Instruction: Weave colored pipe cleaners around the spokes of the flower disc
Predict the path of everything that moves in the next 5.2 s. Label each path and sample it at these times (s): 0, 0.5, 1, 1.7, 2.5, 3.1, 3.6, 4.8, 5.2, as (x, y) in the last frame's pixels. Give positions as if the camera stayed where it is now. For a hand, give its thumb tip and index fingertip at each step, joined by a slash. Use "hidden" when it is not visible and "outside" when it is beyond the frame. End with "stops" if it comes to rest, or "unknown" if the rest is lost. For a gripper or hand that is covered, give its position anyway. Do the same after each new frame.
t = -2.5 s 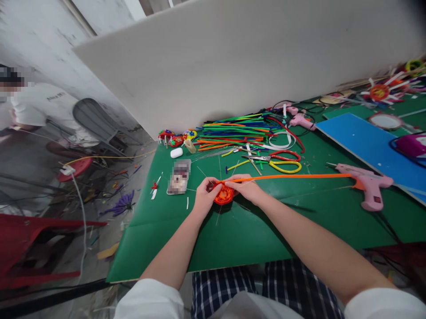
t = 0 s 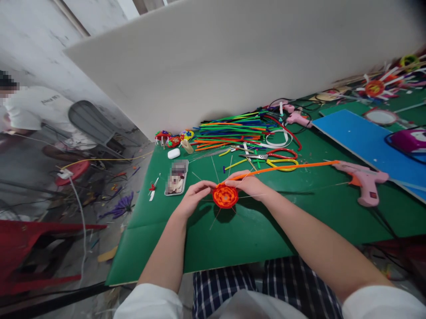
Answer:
orange woven flower disc with spokes: (225, 196) (225, 204) (226, 208) (225, 211) (226, 211) (226, 203) (226, 204) (228, 203) (228, 201)
left hand: (212, 190)/(216, 186) (218, 195)/(217, 193) (220, 197)/(217, 198) (221, 202)/(217, 205) (219, 200)/(216, 204) (181, 181)/(177, 170) (188, 172)/(173, 163) (188, 173)/(177, 157) unknown
right hand: (227, 183)/(224, 183) (225, 189)/(222, 191) (224, 193)/(222, 195) (223, 198)/(222, 199) (223, 197)/(222, 198) (225, 190)/(224, 193) (225, 191)/(224, 194) (227, 190)/(227, 192) (228, 188)/(227, 191)

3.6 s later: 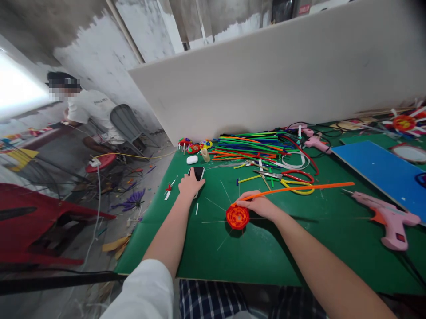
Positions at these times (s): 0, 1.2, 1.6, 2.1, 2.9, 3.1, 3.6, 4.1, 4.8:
orange woven flower disc with spokes: (238, 216) (240, 215) (240, 213) (239, 215) (244, 199) (243, 197) (237, 209) stops
long orange pipe cleaner: (294, 188) (297, 186) (298, 185) (296, 185) (311, 193) (313, 192) (296, 194) (294, 190) (294, 182)
right hand: (238, 203)/(237, 206) (240, 203)/(239, 204) (242, 201)/(240, 203) (241, 202)/(240, 204) (247, 189)/(245, 190) (248, 186)/(246, 187) (239, 196)/(237, 196) (240, 195)/(239, 195) (240, 198)/(241, 199)

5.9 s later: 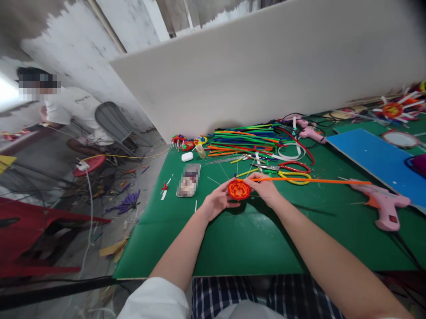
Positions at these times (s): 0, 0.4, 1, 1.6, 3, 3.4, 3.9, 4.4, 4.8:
orange woven flower disc with spokes: (239, 190) (233, 199) (233, 199) (231, 199) (236, 204) (236, 205) (236, 204) (236, 207) (234, 211)
long orange pipe cleaner: (306, 180) (302, 185) (300, 188) (300, 194) (189, 213) (191, 211) (231, 151) (229, 152) (235, 160)
left hand: (228, 192)/(236, 179) (235, 190)/(236, 189) (235, 190)/(235, 188) (234, 190)/(234, 188) (236, 194)/(238, 193) (236, 196)/(238, 194) (238, 196)/(239, 195) (240, 199)/(239, 197) (240, 205)/(238, 201)
right hand: (246, 181)/(247, 184) (239, 188)/(239, 190) (239, 187)/(239, 189) (240, 190)/(238, 190) (239, 193)/(241, 194) (238, 195)/(238, 193) (240, 193)/(243, 190) (243, 194)/(237, 182) (249, 199)/(236, 177)

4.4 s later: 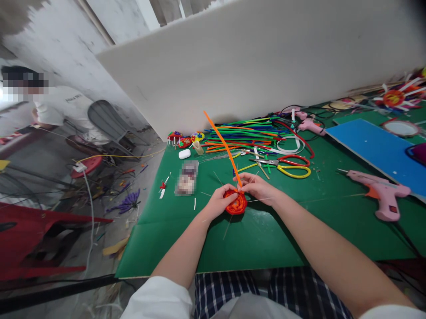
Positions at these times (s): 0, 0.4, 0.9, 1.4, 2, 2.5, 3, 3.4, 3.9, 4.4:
orange woven flower disc with spokes: (235, 203) (233, 207) (235, 205) (232, 204) (229, 200) (227, 190) stops
long orange pipe cleaner: (226, 147) (232, 156) (244, 149) (256, 168) (256, 170) (286, 179) (288, 205) (293, 195) (287, 178) (210, 232)
left hand: (239, 195)/(238, 193) (238, 201)/(237, 197) (241, 199)/(240, 196) (238, 197)/(237, 195) (234, 192)/(234, 191) (230, 182)/(229, 182) (227, 181)/(226, 180) stops
right hand: (241, 190)/(235, 179) (248, 195)/(234, 173) (245, 181)/(238, 167) (242, 184)/(243, 184) (239, 185)/(240, 187) (239, 183)/(238, 184) (238, 184)/(235, 184) (239, 182)/(239, 185) (237, 185)/(234, 185) (237, 187)/(237, 187)

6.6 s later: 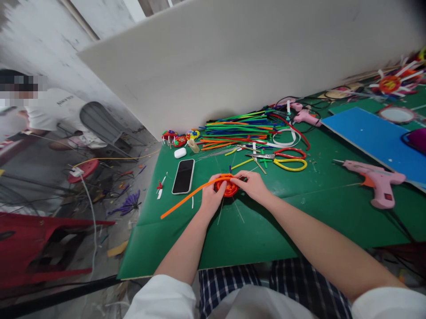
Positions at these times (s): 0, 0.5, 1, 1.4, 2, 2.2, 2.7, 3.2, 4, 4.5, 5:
orange woven flower disc with spokes: (228, 186) (235, 172) (237, 171) (236, 172) (227, 194) (228, 194) (225, 192) (229, 194) (234, 202) (235, 201) (237, 208)
long orange pipe cleaner: (194, 192) (202, 161) (204, 158) (202, 159) (192, 202) (193, 204) (191, 206) (198, 210) (200, 216) (210, 173) (256, 159)
left hand: (224, 183)/(224, 175) (196, 178)/(186, 167) (197, 179)/(188, 167) (211, 177)/(212, 169) (229, 186)/(230, 183) (229, 185)/(230, 183) (224, 182)/(227, 182) (230, 185)/(232, 182) (231, 192)/(236, 192) (234, 194)/(237, 193) (241, 201)/(242, 197)
right hand: (233, 179)/(233, 180) (242, 167)/(242, 169) (243, 167)/(243, 168) (242, 168)/(241, 169) (231, 186)/(232, 187) (231, 185)/(232, 187) (236, 177)/(235, 168) (240, 177)/(236, 173) (230, 190)/(229, 191) (234, 187)/(235, 187) (250, 177)/(249, 180)

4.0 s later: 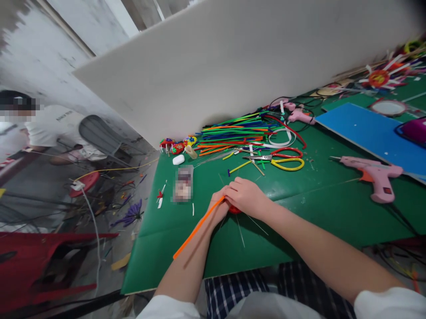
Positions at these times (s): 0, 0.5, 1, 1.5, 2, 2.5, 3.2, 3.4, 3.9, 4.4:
orange woven flower disc with spokes: (234, 206) (235, 205) (237, 212) (226, 208) (223, 202) (224, 199) (225, 194) (225, 194) (221, 192) (229, 189)
long orange pipe cleaner: (200, 223) (208, 179) (252, 162) (245, 174) (252, 170) (265, 179) (275, 183) (273, 178) (269, 186) (277, 178)
left hand: (230, 196)/(235, 196) (233, 198)/(237, 197) (240, 205)/(241, 201) (230, 199)/(230, 194) (227, 194)/(228, 191) (226, 191)/(226, 188) (223, 187)/(223, 185) (224, 187)/(223, 186) (219, 184)/(219, 183) (233, 200)/(230, 180)
right hand: (229, 195)/(228, 195) (233, 192)/(234, 191) (247, 181)/(247, 183) (240, 178)/(240, 180) (233, 190)/(232, 189) (231, 189)/(235, 189) (232, 184)/(232, 184) (232, 185)/(233, 185) (231, 186)/(228, 184) (236, 179)/(234, 178)

